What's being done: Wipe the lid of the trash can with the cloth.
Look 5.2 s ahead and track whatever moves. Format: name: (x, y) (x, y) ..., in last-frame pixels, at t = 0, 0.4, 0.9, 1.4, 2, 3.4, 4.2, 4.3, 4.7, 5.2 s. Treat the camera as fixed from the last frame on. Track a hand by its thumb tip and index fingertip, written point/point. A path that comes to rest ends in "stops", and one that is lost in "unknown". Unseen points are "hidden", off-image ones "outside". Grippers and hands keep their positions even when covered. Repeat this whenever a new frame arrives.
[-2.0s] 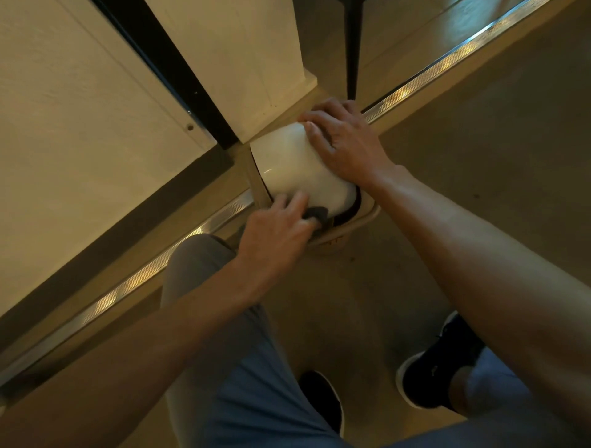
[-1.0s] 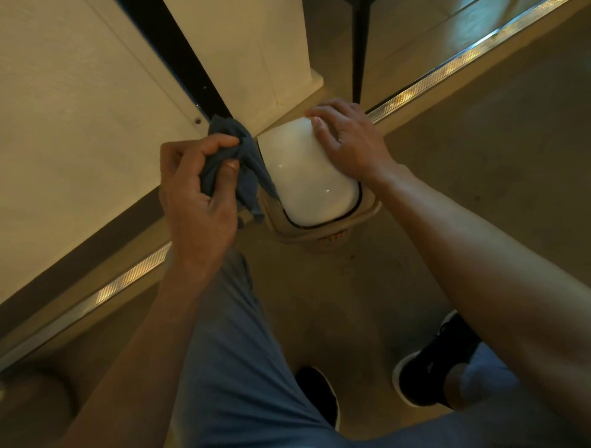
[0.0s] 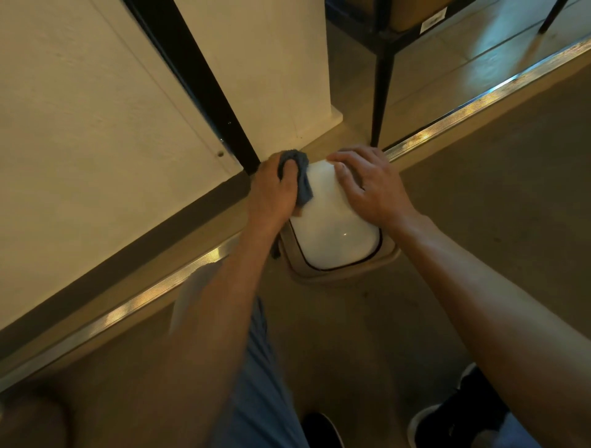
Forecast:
blue cloth: (295, 176) (304, 165) (285, 170) (284, 165) (275, 198) (287, 226) (280, 196) (286, 226) (282, 203) (278, 223)
left hand: (290, 160)/(289, 154) (306, 163)/(310, 162) (299, 160)/(306, 164) (289, 167)/(295, 174) (264, 200)/(267, 189) (282, 229)/(274, 213) (269, 196)/(268, 187) (287, 232)/(272, 217) (274, 201)/(263, 191) (277, 224)/(261, 218)
right hand: (339, 166)/(333, 158) (340, 162)/(339, 158) (339, 162)/(337, 158) (341, 160)/(338, 157) (342, 162)/(335, 156) (341, 160)/(336, 154) (342, 160)/(339, 156) (343, 159)/(340, 157) (341, 158)/(339, 154) (316, 169)/(339, 148)

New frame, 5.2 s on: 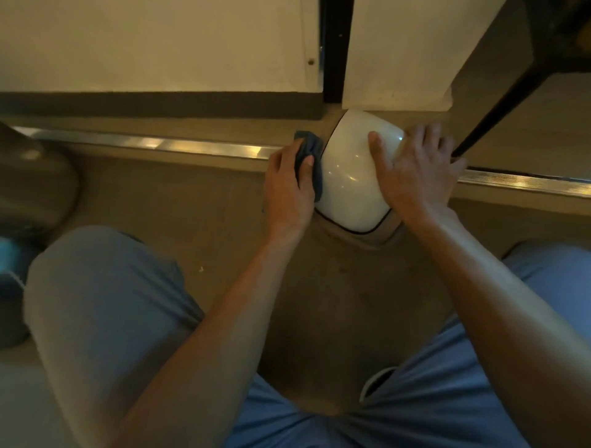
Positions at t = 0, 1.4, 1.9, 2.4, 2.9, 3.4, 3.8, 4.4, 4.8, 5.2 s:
blue cloth: (310, 159) (324, 213) (312, 207) (323, 215) (326, 208) (342, 216) (347, 221) (349, 234) (281, 200) (300, 199)
left hand: (308, 159)/(300, 145) (342, 229)/(331, 223) (329, 220)/(317, 216) (324, 225)/(309, 200) (343, 235)/(336, 217) (351, 238)/(343, 231) (355, 242)/(344, 238) (368, 245)/(350, 233) (278, 200)/(271, 201) (299, 196)/(288, 188)
right hand: (376, 134)/(414, 131) (373, 132)/(412, 122) (371, 132)/(411, 122) (372, 133)/(412, 123) (372, 133)/(412, 120) (370, 133)/(408, 124) (370, 134)/(406, 124) (369, 135)/(405, 126) (367, 136)/(403, 127) (368, 136)/(398, 125)

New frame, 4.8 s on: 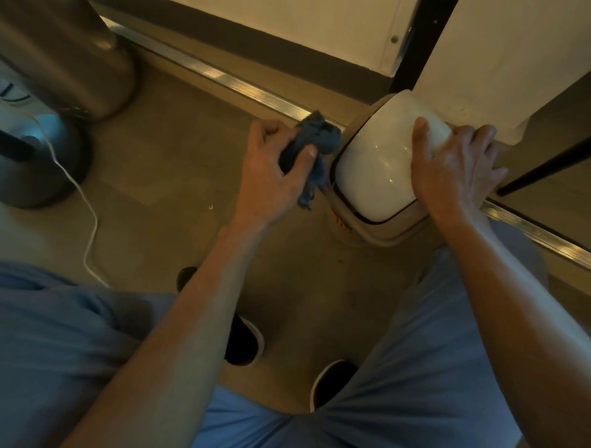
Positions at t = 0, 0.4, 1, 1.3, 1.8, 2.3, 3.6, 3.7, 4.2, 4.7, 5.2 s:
blue cloth: (311, 151) (329, 161) (410, 97) (366, 127) (359, 129) (367, 127) (340, 199) (328, 169) (362, 130) (404, 103) (414, 107)
left hand: (308, 149)/(301, 149) (330, 156)/(322, 146) (419, 87)/(419, 83) (372, 92)/(375, 104) (355, 128)/(357, 118) (363, 128)/(363, 113) (322, 166)/(324, 163) (321, 137)/(328, 149) (384, 89)/(393, 103) (410, 84)/(413, 103) (413, 93)/(405, 100)
right hand: (421, 122)/(462, 130) (423, 122)/(458, 126) (426, 121)/(451, 131) (428, 124)/(450, 131) (434, 123)/(445, 132) (445, 123)/(445, 134) (450, 127)/(443, 136) (450, 126)/(443, 136) (448, 126)/(440, 138) (447, 125)/(439, 135) (446, 122)/(444, 135)

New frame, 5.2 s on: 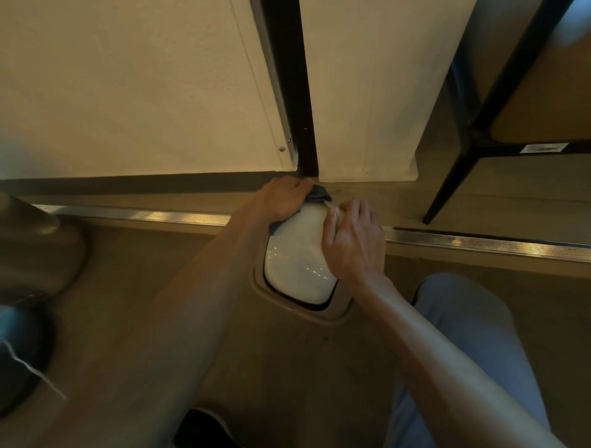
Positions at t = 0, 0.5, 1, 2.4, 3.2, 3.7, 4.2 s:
blue cloth: (314, 196) (332, 200) (347, 202) (332, 203) (294, 213) (294, 239) (310, 233)
left hand: (307, 189)/(307, 192) (326, 189)/(316, 202) (343, 193)/(328, 209) (320, 195)/(318, 205) (279, 206)/(288, 203) (297, 247)/(271, 212) (308, 198)/(305, 206)
right hand: (334, 210)/(341, 214) (343, 212)/(343, 213) (347, 213)/(345, 212) (343, 208)/(343, 204) (340, 206)/(336, 204) (341, 207)/(334, 204) (344, 207)/(337, 204)

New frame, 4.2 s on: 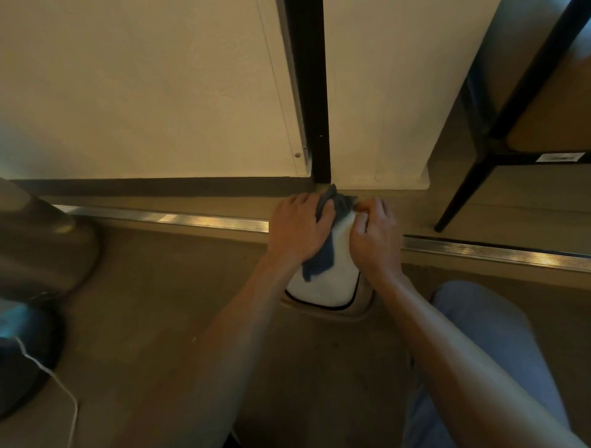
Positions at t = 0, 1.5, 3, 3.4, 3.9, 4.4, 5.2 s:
blue cloth: (326, 236) (326, 236) (361, 239) (355, 246) (348, 253) (328, 259) (321, 237)
left hand: (326, 201)/(321, 209) (330, 242)/(322, 217) (386, 204)/(378, 214) (378, 213)/(378, 208) (346, 222)/(358, 195) (364, 214)/(376, 191) (320, 169)/(325, 161)
right hand: (362, 210)/(354, 207) (371, 209)/(358, 206) (381, 273)/(378, 257) (383, 272)/(379, 259) (389, 274)/(396, 264) (346, 246)/(386, 226) (345, 233)/(353, 225)

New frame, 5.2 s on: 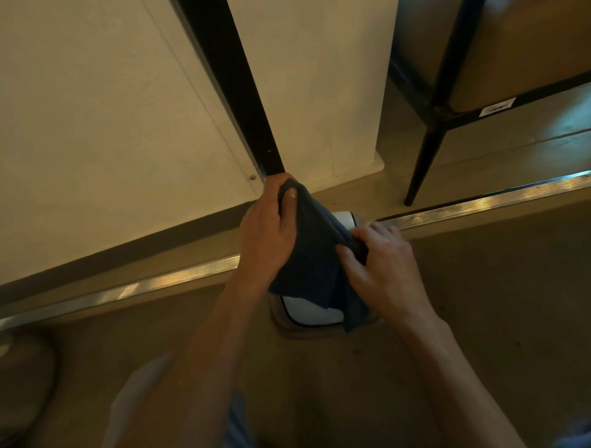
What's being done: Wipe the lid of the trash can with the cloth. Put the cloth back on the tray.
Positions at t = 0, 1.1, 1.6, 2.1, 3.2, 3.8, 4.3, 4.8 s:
blue cloth: (316, 259) (305, 266) hidden hidden hidden hidden hidden hidden
left hand: (290, 189)/(292, 179) (172, 156)/(189, 167) unknown
right hand: (340, 247)/(343, 234) (401, 206)/(383, 215) unknown

